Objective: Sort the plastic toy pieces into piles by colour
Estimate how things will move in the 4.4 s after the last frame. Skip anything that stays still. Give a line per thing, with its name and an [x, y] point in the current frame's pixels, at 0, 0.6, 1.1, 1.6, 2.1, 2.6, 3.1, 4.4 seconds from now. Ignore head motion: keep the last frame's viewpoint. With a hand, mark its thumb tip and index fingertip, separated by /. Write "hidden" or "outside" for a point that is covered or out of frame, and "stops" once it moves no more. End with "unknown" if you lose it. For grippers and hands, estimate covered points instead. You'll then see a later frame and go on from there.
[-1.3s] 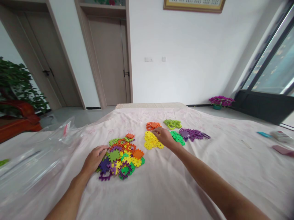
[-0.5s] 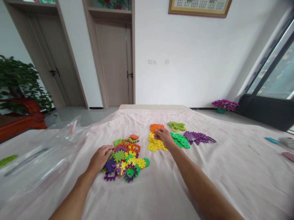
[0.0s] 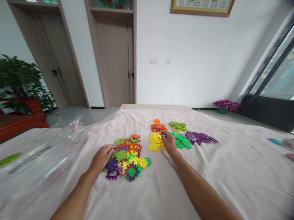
orange square frame piece: [137, 148] [138, 147] [145, 141] [147, 125] stops
yellow snowflake disc: [143, 163] [143, 163] [143, 163] [143, 163] [143, 163] [141, 157] [152, 147] hidden
right hand: [162, 135]/[160, 132] [139, 152]/[138, 144] [146, 146]/[146, 135] [152, 142]/[148, 138] [142, 162]/[142, 156] [143, 154]/[144, 153] [153, 141]/[151, 142] [178, 133]/[176, 131]

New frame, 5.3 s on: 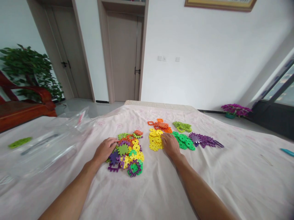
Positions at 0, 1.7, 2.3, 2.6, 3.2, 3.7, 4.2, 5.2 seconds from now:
purple square frame piece: [135, 168] [193, 135] hidden hidden hidden hidden hidden hidden
green snowflake disc: [133, 153] [133, 153] [133, 153] [133, 153] [133, 153] [136, 151] [139, 147] hidden
right hand: [163, 137]/[160, 136] [198, 133]/[198, 133] [196, 136]/[193, 137] [194, 134]/[191, 134] [134, 161]/[134, 149] [138, 153]/[138, 151] [142, 149]/[139, 146] [180, 132]/[179, 130]

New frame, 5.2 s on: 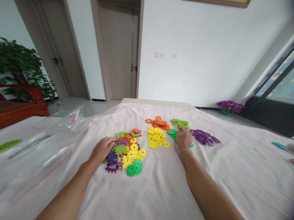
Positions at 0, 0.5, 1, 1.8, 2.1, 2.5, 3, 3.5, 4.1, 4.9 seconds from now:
yellow snowflake disc: hidden hidden hidden [137, 153] [136, 152] [142, 141] [150, 145] hidden hidden hidden
green snowflake disc: [138, 164] [138, 164] [138, 164] [138, 164] [138, 164] [138, 164] [138, 164] [137, 163] [147, 140] hidden
right hand: [179, 129]/[177, 127] [143, 148]/[141, 145] [141, 152]/[143, 149] [137, 157]/[141, 153] [139, 155]/[141, 152] [146, 142]/[147, 144] [148, 142]/[149, 143] [139, 171]/[137, 159] [147, 140]/[147, 139] [159, 133]/[158, 132]

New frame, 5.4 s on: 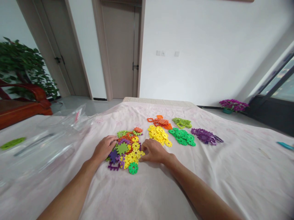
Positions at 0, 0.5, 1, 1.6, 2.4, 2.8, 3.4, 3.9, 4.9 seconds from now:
yellow snowflake disc: [141, 154] [147, 141] hidden hidden hidden hidden hidden hidden hidden
yellow snowflake disc: hidden [136, 146] [136, 146] [136, 147] [135, 151] [148, 143] [164, 134] hidden hidden
right hand: [140, 161]/[143, 152] [149, 141]/[148, 140] [157, 134]/[156, 132] [139, 151]/[133, 144] [136, 154]/[134, 150] [141, 146]/[138, 146] [163, 131]/[161, 128] [140, 153]/[138, 144] [144, 152]/[141, 144]

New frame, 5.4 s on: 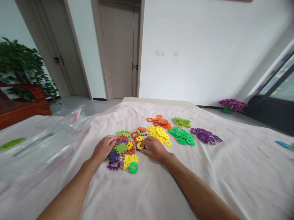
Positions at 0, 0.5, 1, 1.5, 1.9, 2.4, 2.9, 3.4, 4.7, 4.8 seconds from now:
right hand: [142, 151]/[141, 147] [142, 150]/[141, 148] [142, 150]/[142, 148] [142, 150]/[142, 148] [143, 150]/[143, 149] [142, 150]/[143, 148] [142, 150]/[142, 149] [142, 150]/[142, 148] [144, 148]/[145, 145] [145, 144]/[145, 146]

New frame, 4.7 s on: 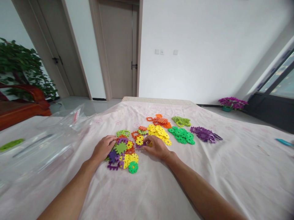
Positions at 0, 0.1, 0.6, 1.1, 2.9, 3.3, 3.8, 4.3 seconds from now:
purple square window piece: [142, 145] [142, 145] [145, 143] [147, 137] hidden hidden hidden hidden
right hand: [144, 147]/[145, 144] [144, 144]/[145, 145] [148, 136]/[151, 144] [150, 131]/[152, 138] unknown

